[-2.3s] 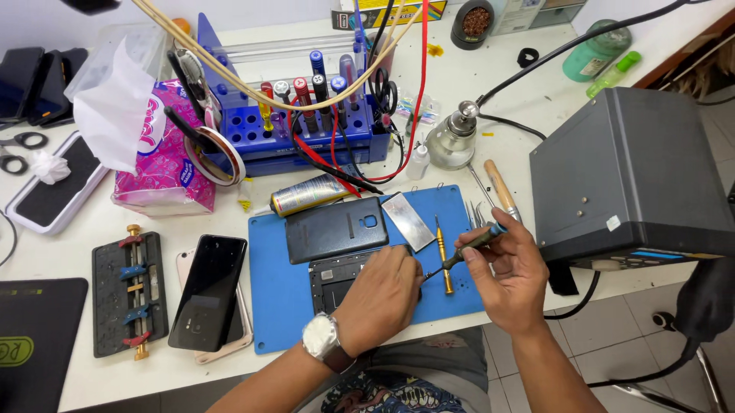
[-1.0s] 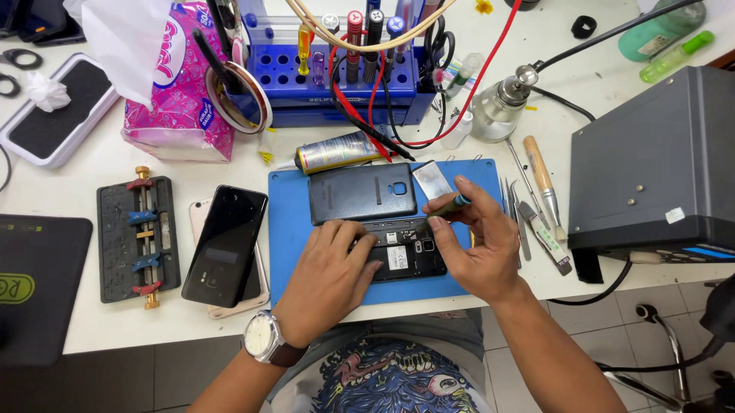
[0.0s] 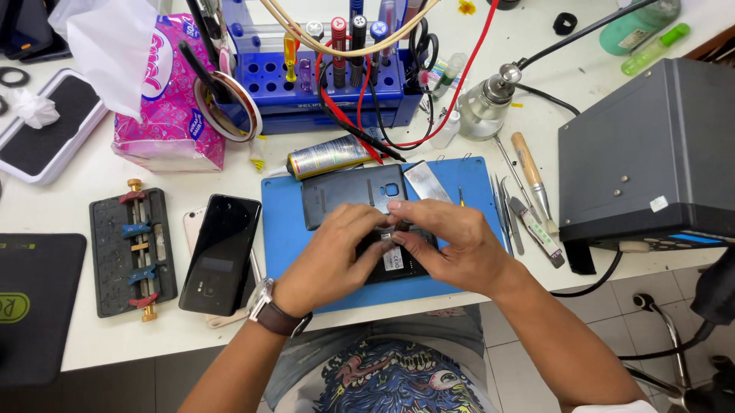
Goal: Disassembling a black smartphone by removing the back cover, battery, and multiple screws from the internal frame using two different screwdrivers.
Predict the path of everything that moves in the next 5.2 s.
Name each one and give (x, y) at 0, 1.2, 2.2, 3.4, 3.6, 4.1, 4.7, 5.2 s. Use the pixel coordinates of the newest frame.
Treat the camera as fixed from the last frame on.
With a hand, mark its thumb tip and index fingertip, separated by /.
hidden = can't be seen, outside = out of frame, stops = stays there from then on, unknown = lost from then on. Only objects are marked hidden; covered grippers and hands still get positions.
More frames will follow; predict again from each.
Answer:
dark precision screwdriver with blue cap: (390, 225) (406, 216) (405, 211) (400, 214) (402, 213) (409, 205) (428, 198) (448, 196)
left hand: (386, 236)/(396, 219) (403, 234)/(399, 241) (385, 286)/(376, 235) (387, 283)/(377, 232) (387, 282)/(379, 229) (387, 283)/(380, 228) (391, 256)/(387, 229) (407, 232)/(399, 233)
right hand: (398, 230)/(390, 199) (400, 230)/(392, 201) (407, 220)/(398, 195) (391, 236)/(387, 204) (396, 232)/(393, 203) (398, 226)/(398, 194) (421, 212)/(424, 171) (449, 195)/(468, 149)

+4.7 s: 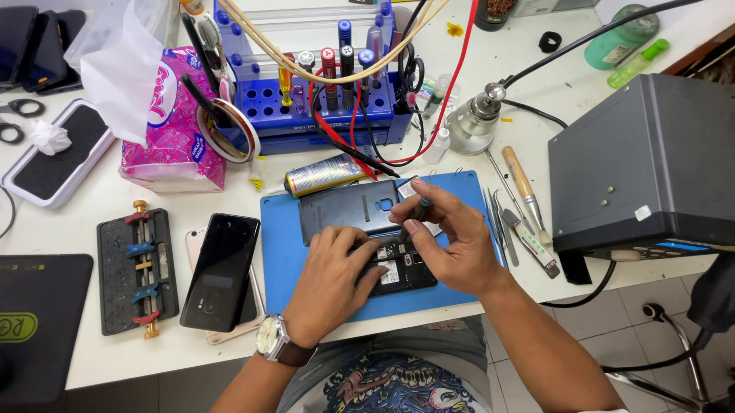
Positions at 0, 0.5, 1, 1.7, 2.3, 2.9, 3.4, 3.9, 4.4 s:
dark precision screwdriver with blue cap: (415, 215) (434, 212) (429, 205) (413, 213) (419, 213) (419, 216) (414, 216) (410, 219) (417, 212)
left hand: (384, 271)/(379, 244) (398, 247)/(390, 248) (372, 263)/(366, 244) (366, 263)/(362, 243) (367, 265)/(362, 247) (368, 267)/(362, 246) (365, 269)/(361, 233) (316, 264)/(337, 215) (338, 253)/(348, 222)
right hand: (409, 228)/(409, 188) (435, 211)/(450, 167) (431, 203)/(444, 166) (409, 221)/(405, 197) (416, 217)/(417, 187) (418, 214)/(416, 185) (419, 213)/(416, 177) (406, 222)/(402, 188) (416, 209)/(420, 172)

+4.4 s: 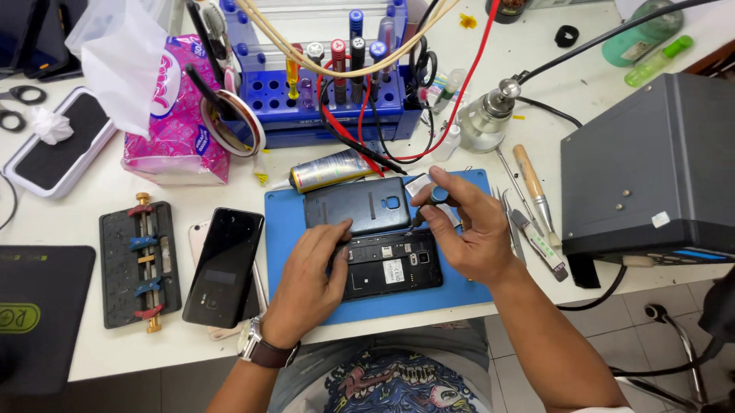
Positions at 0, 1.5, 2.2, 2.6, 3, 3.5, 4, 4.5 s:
left hand: (343, 249)/(355, 218) (367, 251)/(367, 221) (402, 238)/(405, 231) (398, 237)/(406, 231) (400, 233)/(409, 230) (400, 233)/(408, 230) (402, 236)/(408, 231) (411, 229)/(407, 230)
right hand: (426, 207)/(431, 169) (426, 209)/(431, 167) (426, 207)/(431, 166) (430, 203)/(435, 163) (422, 211)/(426, 176) (426, 206)/(435, 170) (427, 208)/(422, 171) (410, 214)/(410, 176)

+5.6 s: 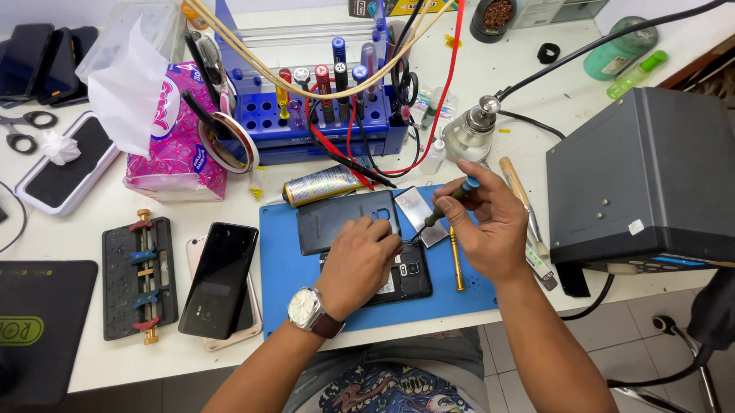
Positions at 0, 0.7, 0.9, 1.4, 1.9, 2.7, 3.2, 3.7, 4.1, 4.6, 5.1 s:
dark precision screwdriver with blue cap: (442, 210) (438, 210) (435, 209) (381, 218) (375, 219) (361, 237) (365, 243) stops
left hand: (397, 246)/(394, 248) (391, 242)/(386, 243) (402, 236)/(400, 240) (325, 252)/(330, 266) (335, 265)/(336, 251) (334, 266)/(336, 251) (335, 268)/(337, 254) (335, 268)/(337, 255) (335, 269)/(335, 251) (339, 279)/(336, 251) (334, 282)/(332, 247)
right hand: (444, 200)/(460, 161) (437, 199)/(453, 164) (434, 199)/(451, 163) (376, 215)/(384, 176) (370, 216)/(374, 181) (365, 231)/(349, 205) (361, 222)/(379, 223) (366, 246)/(369, 234) (363, 251)/(361, 239) (366, 247)/(373, 236) (362, 254)/(372, 234)

